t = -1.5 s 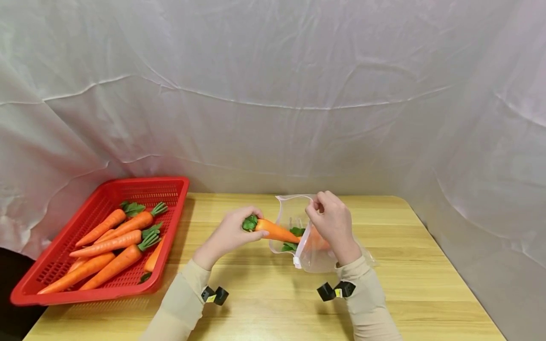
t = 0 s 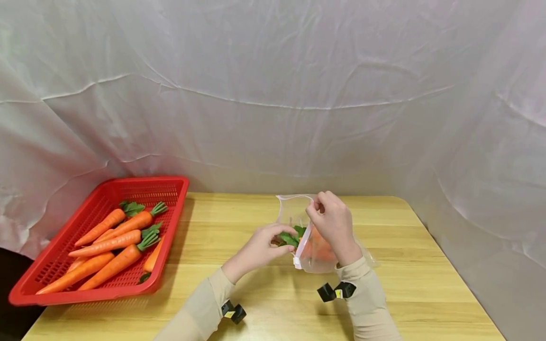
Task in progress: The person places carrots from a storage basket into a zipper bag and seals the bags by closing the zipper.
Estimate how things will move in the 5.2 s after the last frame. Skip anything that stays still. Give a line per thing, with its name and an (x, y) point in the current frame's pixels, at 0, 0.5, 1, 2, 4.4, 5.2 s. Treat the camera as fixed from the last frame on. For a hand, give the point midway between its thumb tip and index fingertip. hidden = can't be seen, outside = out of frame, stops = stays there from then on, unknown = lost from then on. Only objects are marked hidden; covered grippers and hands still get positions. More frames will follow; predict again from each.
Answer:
orange carrot with leafy top: (153, 258) (153, 258) (153, 258) hidden (148, 237) hidden
left hand: (297, 241) (285, 233) (262, 230) (183, 230) (143, 239) unknown

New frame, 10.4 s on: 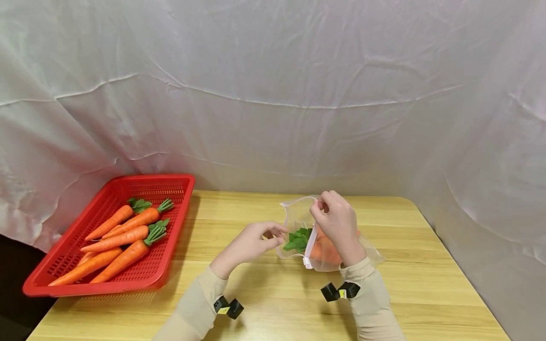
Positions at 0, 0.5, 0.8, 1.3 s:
left hand: (287, 236) (267, 219) (246, 212) unknown

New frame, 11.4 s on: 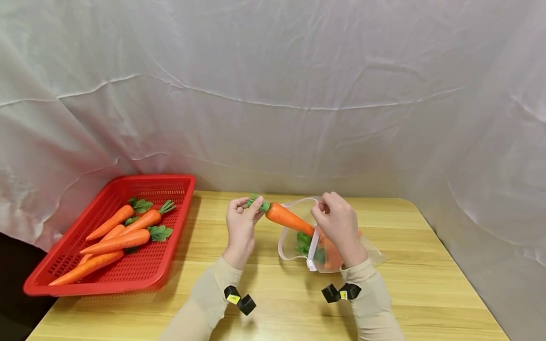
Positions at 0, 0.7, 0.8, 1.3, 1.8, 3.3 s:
orange carrot with green stalks: (291, 220) (307, 233) (306, 233) (316, 239) (324, 243) (325, 243)
left hand: (258, 199) (279, 211) (280, 213) (285, 226) (289, 229) unknown

